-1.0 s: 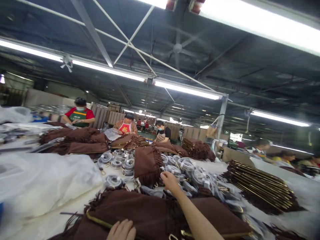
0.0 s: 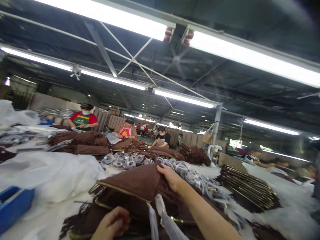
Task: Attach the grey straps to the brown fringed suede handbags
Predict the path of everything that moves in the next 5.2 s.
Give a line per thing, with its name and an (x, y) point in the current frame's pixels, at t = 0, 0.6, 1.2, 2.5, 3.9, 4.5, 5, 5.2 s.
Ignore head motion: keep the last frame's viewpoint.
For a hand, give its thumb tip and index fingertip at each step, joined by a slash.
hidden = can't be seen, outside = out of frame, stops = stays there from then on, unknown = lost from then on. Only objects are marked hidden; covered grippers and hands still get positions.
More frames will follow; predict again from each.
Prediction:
brown fringed suede handbag: (138, 183) (136, 216) (141, 219) (112, 202) hidden (141, 221) stops
coiled grey strap with gold clasps: (115, 180) (115, 180) (115, 180) (115, 180) (115, 180) (115, 180) (124, 167) (128, 161)
right hand: (155, 167)/(153, 168) outside/(145, 238) outside (89, 209)/(85, 219) unknown

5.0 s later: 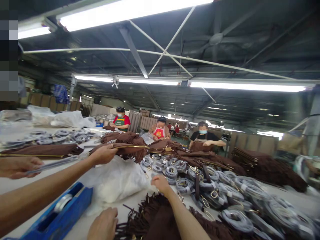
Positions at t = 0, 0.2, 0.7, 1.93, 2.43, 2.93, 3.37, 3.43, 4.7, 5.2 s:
coiled grey strap with gold clasps: (168, 176) (174, 170) outside hidden hidden hidden hidden hidden hidden hidden
left hand: (112, 220)/(116, 220) (117, 211)/(121, 215) outside unknown

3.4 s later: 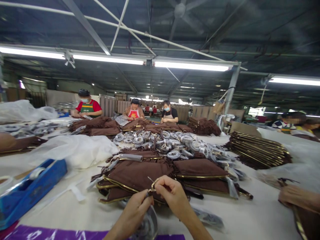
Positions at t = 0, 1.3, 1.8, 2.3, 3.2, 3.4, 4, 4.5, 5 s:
brown fringed suede handbag: (138, 174) (138, 174) (138, 174) (138, 174) (141, 175) (141, 176) (147, 173) (136, 169) (143, 170)
coiled grey strap with gold clasps: (146, 225) (149, 220) hidden hidden (143, 217) (144, 219) (140, 213) (138, 210) (145, 214)
left hand: (152, 197)/(152, 206) (152, 195)/(156, 200) unknown
right hand: (157, 186)/(158, 194) (161, 197)/(160, 204) unknown

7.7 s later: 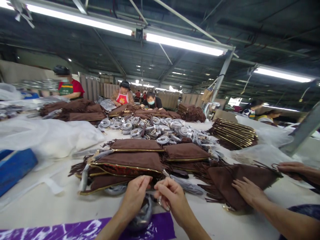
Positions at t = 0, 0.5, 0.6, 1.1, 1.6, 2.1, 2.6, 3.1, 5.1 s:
brown fringed suede handbag: (131, 164) (132, 165) (131, 164) (134, 162) (138, 158) (137, 159) (130, 159) (130, 156) (127, 156)
coiled grey strap with gold clasps: (141, 215) (141, 214) (138, 216) (137, 204) (146, 197) (145, 198) (143, 200) (143, 197) (144, 193)
left hand: (150, 177)/(155, 180) (149, 181)/(156, 181) (146, 183)/(151, 183) (132, 165)/(135, 171) (134, 154)/(139, 154) (132, 150)/(135, 151) (141, 170)/(150, 168) (147, 162)/(156, 161) (146, 162)/(153, 156)
right hand: (158, 184)/(162, 193) (148, 185)/(146, 191) (151, 183)/(150, 189) (150, 178)/(148, 184) (160, 158)/(159, 163) (156, 174)/(151, 176) (156, 172)/(153, 176) (156, 165)/(155, 171) (155, 160)/(158, 166)

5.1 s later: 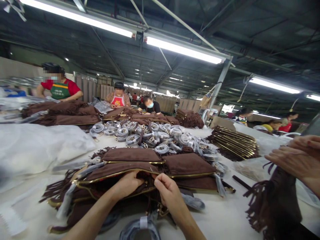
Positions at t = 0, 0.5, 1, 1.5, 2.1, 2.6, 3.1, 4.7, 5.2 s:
brown fringed suede handbag: (120, 175) (120, 176) (119, 174) (115, 176) (120, 179) (118, 180) (116, 180) (116, 180) (125, 181)
coiled grey strap with gold clasps: (141, 232) (141, 234) (140, 224) (141, 226) (144, 231) (146, 222) (145, 223) (140, 235) (135, 235)
left hand: (143, 183)/(153, 174) (144, 184)/(155, 174) (143, 182)/(153, 178) (141, 176)/(142, 185) (158, 201)/(161, 204) (158, 195)/(159, 198) (156, 180)/(153, 183) (155, 185)/(157, 194) (107, 173)/(110, 174)
right hand: (155, 181)/(158, 188) (154, 189)/(154, 196) (152, 186)/(150, 193) unknown

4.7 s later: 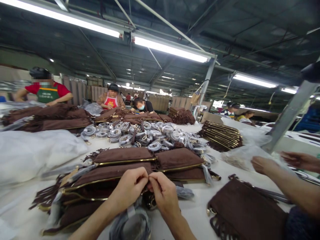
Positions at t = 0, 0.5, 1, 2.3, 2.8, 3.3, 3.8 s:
brown fringed suede handbag: (107, 179) (117, 180) (119, 174) (119, 175) (110, 177) (111, 175) (167, 133)
left hand: (145, 180)/(146, 188) (99, 173)/(102, 175) (108, 173)/(107, 177) unknown
right hand: (154, 181)/(148, 184) (130, 236)/outside (119, 177)/(112, 176) (72, 214)/(76, 189) (163, 193)/(159, 181) (123, 174)/(120, 175) (180, 133)/(174, 128)

